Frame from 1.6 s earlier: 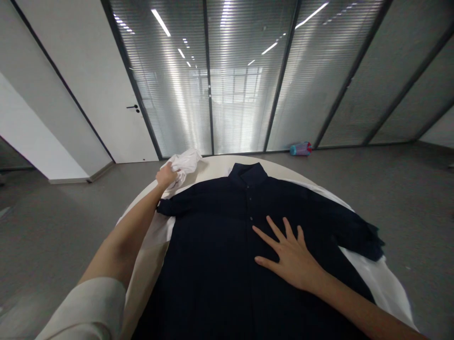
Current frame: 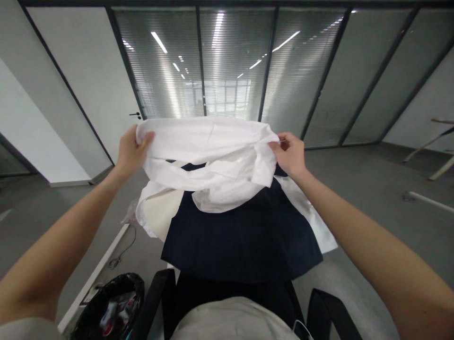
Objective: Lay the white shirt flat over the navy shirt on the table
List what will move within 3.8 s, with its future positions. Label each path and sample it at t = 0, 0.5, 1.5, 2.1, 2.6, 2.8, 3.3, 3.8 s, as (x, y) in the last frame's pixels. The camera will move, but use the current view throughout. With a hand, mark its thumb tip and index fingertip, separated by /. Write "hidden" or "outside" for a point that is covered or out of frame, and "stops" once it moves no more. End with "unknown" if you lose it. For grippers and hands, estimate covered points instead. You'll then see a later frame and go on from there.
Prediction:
white long-sleeved shirt: (209, 151) (225, 186) (232, 191) (226, 195) (222, 143) (230, 52) (235, 93) (241, 199)
left hand: (153, 131)/(147, 141) (212, 181)/(207, 187) (225, 173)/(224, 151) (205, 176)/(204, 173) unknown
right hand: (268, 143)/(269, 142) (247, 157)/(249, 158) (265, 186)/(256, 187) (249, 216)/(256, 223) (269, 137)/(292, 110) (321, 36)/outside (292, 63)/(339, 18) (250, 166)/(257, 166)

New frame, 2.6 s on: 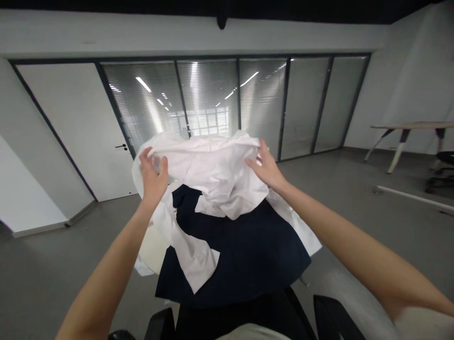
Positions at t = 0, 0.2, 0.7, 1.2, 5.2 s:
white long-sleeved shirt: (206, 168) (201, 114) (210, 131) (232, 218) (221, 237)
right hand: (243, 159)/(257, 137) (256, 101)/(289, 52) (247, 109)/(271, 82) (236, 183)/(242, 182) (287, 211)/(290, 213)

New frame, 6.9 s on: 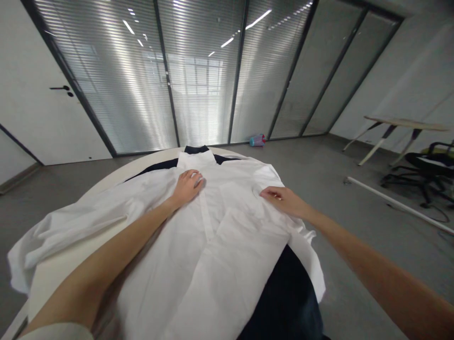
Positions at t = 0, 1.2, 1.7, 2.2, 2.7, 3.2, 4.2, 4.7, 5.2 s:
white long-sleeved shirt: (206, 241) (207, 267) (201, 241) (193, 227) (193, 223) stops
left hand: (201, 180)/(201, 177) (179, 216)/(174, 200) (170, 196)/(166, 184) (166, 196)/(164, 184) stops
right hand: (266, 190)/(263, 194) (240, 227)/(239, 203) (215, 202)/(219, 187) (240, 170)/(240, 172) unknown

